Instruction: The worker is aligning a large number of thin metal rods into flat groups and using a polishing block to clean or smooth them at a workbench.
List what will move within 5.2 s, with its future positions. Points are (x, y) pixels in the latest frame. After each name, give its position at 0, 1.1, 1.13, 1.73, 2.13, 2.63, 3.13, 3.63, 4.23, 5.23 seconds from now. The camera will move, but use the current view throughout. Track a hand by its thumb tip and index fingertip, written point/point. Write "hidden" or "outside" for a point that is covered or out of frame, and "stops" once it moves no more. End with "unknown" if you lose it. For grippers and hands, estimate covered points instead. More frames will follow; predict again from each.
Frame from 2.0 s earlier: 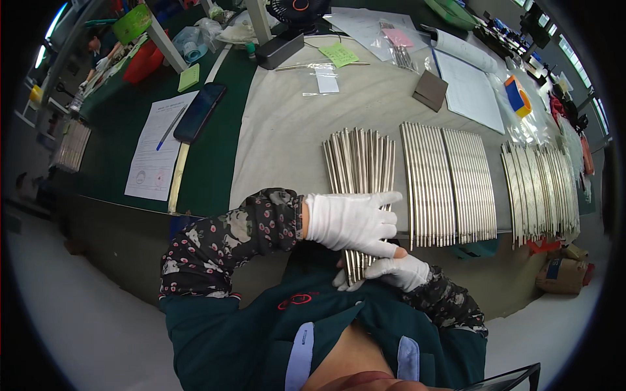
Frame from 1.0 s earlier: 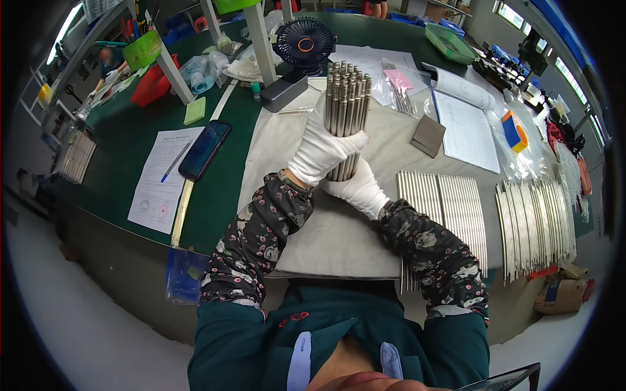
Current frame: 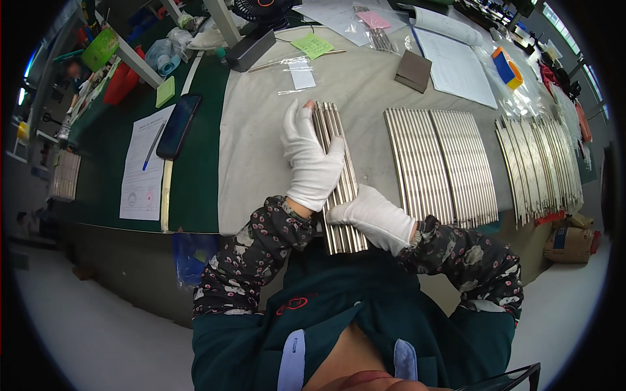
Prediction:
bunch of thin metal rods: (337, 178) (319, 184) (318, 183) (317, 182) (316, 180) (310, 176) stops
bunch of thin metal rods: (443, 166) (443, 166) (443, 166) (443, 166) (443, 166) (434, 175) (428, 181) (434, 187) (501, 171) (439, 124)
left hand: (336, 144)/(308, 110) (279, 197)/(260, 164) (278, 199)/(261, 165) (281, 215)/(264, 173) (358, 199)/(377, 174) (386, 198)/(425, 182) (402, 219)/(466, 203) (407, 226)/(461, 210) (500, 187)/(524, 166) (452, 78)/(448, 84)
right hand: (323, 214)/(331, 212) (373, 182)/(396, 189) (372, 184)/(398, 190) (387, 183)/(398, 190) (410, 209)/(413, 200) (477, 176)/(485, 187) (447, 203)/(455, 209) (460, 224)/(422, 224) (551, 169)/(505, 158) (430, 172)/(428, 154)

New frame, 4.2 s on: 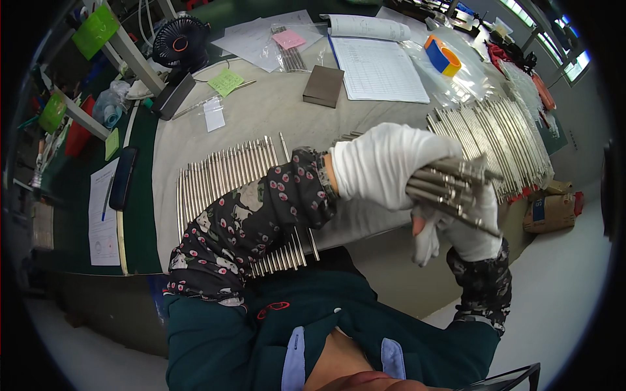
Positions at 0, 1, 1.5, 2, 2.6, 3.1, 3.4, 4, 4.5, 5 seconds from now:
bunch of thin metal rods: (421, 176) (349, 136) (338, 195) (334, 195) (359, 192) (374, 186) (380, 185) (381, 181) (385, 181) (388, 180)
left hand: (426, 193)/(452, 163) (359, 83)/(358, 89) (342, 151)/(325, 124) (319, 225)/(338, 183) (366, 222)/(385, 182) (400, 209)/(415, 176) (400, 208)/(416, 174) (412, 205)/(424, 168) (423, 204)/(431, 167) (428, 199)/(440, 166)
right hand: (490, 160)/(425, 160) (340, 190)/(343, 170) (336, 227)/(346, 211) (397, 181)/(407, 189) (405, 177)/(407, 174) (465, 209)/(457, 192) (448, 226)/(462, 201) (457, 239)/(457, 222) (444, 233)/(439, 223) (440, 224)/(430, 221)

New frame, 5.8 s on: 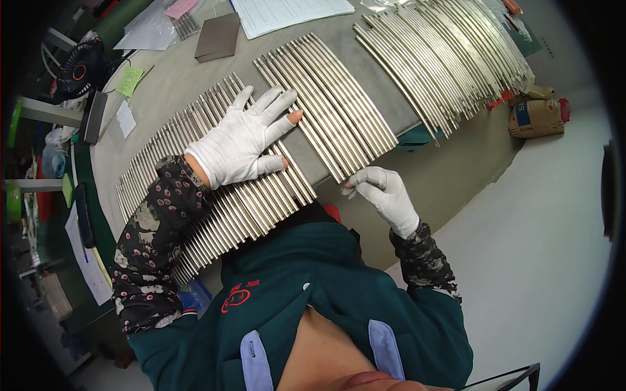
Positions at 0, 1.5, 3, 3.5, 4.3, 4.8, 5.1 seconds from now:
bunch of thin metal rods: (191, 184) (191, 184) (191, 184) (189, 198) (185, 197) (190, 196) (190, 196)
bunch of thin metal rods: (318, 112) (309, 121) (299, 121) (298, 123) (295, 119) (277, 119) (277, 119)
left hand: (285, 167)/(297, 112) (252, 184)/(265, 117) (248, 175)/(260, 106) (240, 182)/(239, 124) (265, 156)/(265, 104) (195, 214)/(189, 160) (212, 201)/(209, 143)
right hand: (357, 187)/(347, 186) (331, 224)/(323, 224) (307, 232)/(291, 227) (296, 249)/(286, 247) (288, 243)/(272, 241) (288, 262)/(270, 259) (277, 266)/(259, 263)

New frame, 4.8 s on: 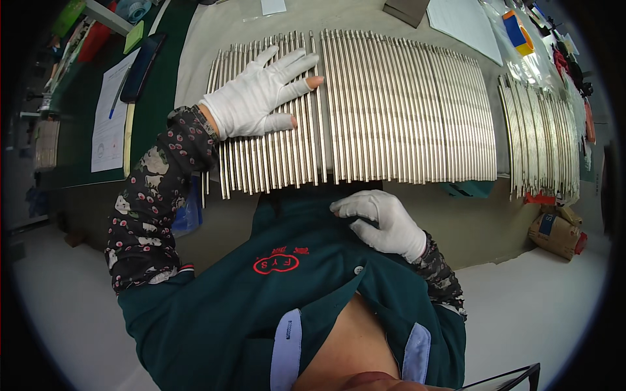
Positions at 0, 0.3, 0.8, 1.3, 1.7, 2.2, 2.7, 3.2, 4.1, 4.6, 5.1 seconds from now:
bunch of thin metal rods: (279, 112) (280, 113) (279, 114) (269, 116) (274, 114) (269, 113) (273, 106) (286, 111) (268, 104) (267, 99) (269, 97)
brown polishing block: (406, 10) (406, 10) (406, 10) (406, 10) (406, 10) (406, 10) (406, 10) (406, 3) (290, 165) (268, 215) (307, 208)
left hand: (298, 130)/(327, 78) (327, 128)/(352, 78) (331, 122)/(354, 77) (283, 127)/(313, 68) (289, 132)/(306, 79) (286, 123)/(301, 69) (286, 120)/(298, 70) (269, 130)/(290, 79) (278, 114)/(289, 68) (273, 104)/(285, 62) (262, 110)/(277, 63)
right hand: (355, 226)/(342, 215) (346, 225)/(332, 213) (333, 222)/(315, 205) (303, 236)/(274, 215) (293, 240)/(261, 220) (257, 234)/(222, 213) (272, 236)/(240, 213) (385, 4)/(432, 0) (304, 193)/(278, 144) (284, 217)/(258, 211) (321, 211)/(296, 211)

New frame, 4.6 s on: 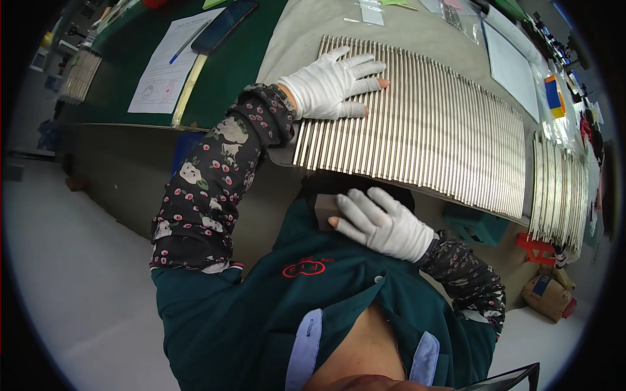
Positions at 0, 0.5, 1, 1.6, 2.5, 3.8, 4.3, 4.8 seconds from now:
bunch of thin metal rods: (357, 108) (357, 106) (355, 110) (353, 110) hidden (378, 104) stops
bunch of thin metal rods: (474, 137) (474, 137) (474, 137) (474, 137) hidden (487, 162) (482, 160) (475, 158)
brown polishing block: (338, 212) (369, 216) (398, 218) (429, 221) (447, 220) (447, 235) (465, 235) (477, 243)
left hand: (366, 114)/(383, 81) (357, 115)/(376, 79) (351, 117)/(373, 81) (345, 119)/(367, 81) unknown
right hand: (354, 218)/(336, 205) (380, 222)/(363, 216) (405, 225)/(396, 217) (431, 231)/(426, 221) (443, 234)/(448, 218) (425, 244)/(469, 230) (442, 245)/(484, 232) (452, 253)/(495, 236)

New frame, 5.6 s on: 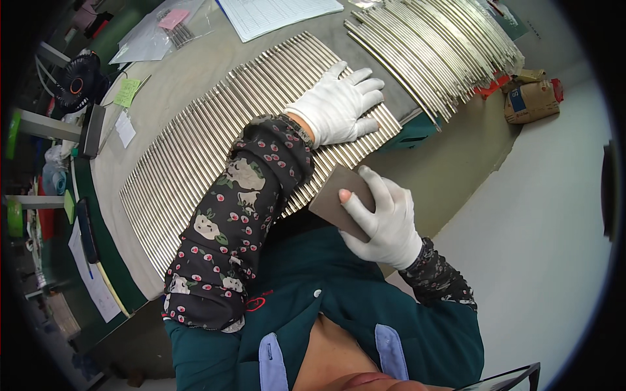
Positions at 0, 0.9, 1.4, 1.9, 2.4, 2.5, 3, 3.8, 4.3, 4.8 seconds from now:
bunch of thin metal rods: (191, 179) (191, 179) (191, 179) (191, 179) (191, 179) (191, 179) (191, 179) (191, 179) (191, 179) (195, 192)
bunch of thin metal rods: (315, 112) (312, 114) (313, 113) (314, 113) (313, 109) (315, 109) (308, 113) (295, 116) (285, 119) (276, 117)
brown polishing block: (345, 201) (372, 176) (383, 177) (392, 155) (403, 177) (405, 173) (344, 186) (326, 218) (284, 236) (276, 254)
left hand: (375, 126)/(376, 92) (367, 127)/(374, 93) (374, 122)/(380, 89) (376, 124)/(380, 91) (305, 136)/(318, 85) (297, 139)/(307, 93) (304, 129)/(311, 88) unknown
right hand: (360, 206)/(367, 171) (374, 194)/(386, 161) (377, 192)/(399, 162) (374, 181)/(408, 150) (390, 197)/(419, 165) (390, 192)/(421, 161) (361, 188)/(346, 187) (340, 219)/(328, 217) (304, 232)/(285, 236) (290, 252)/(273, 252)

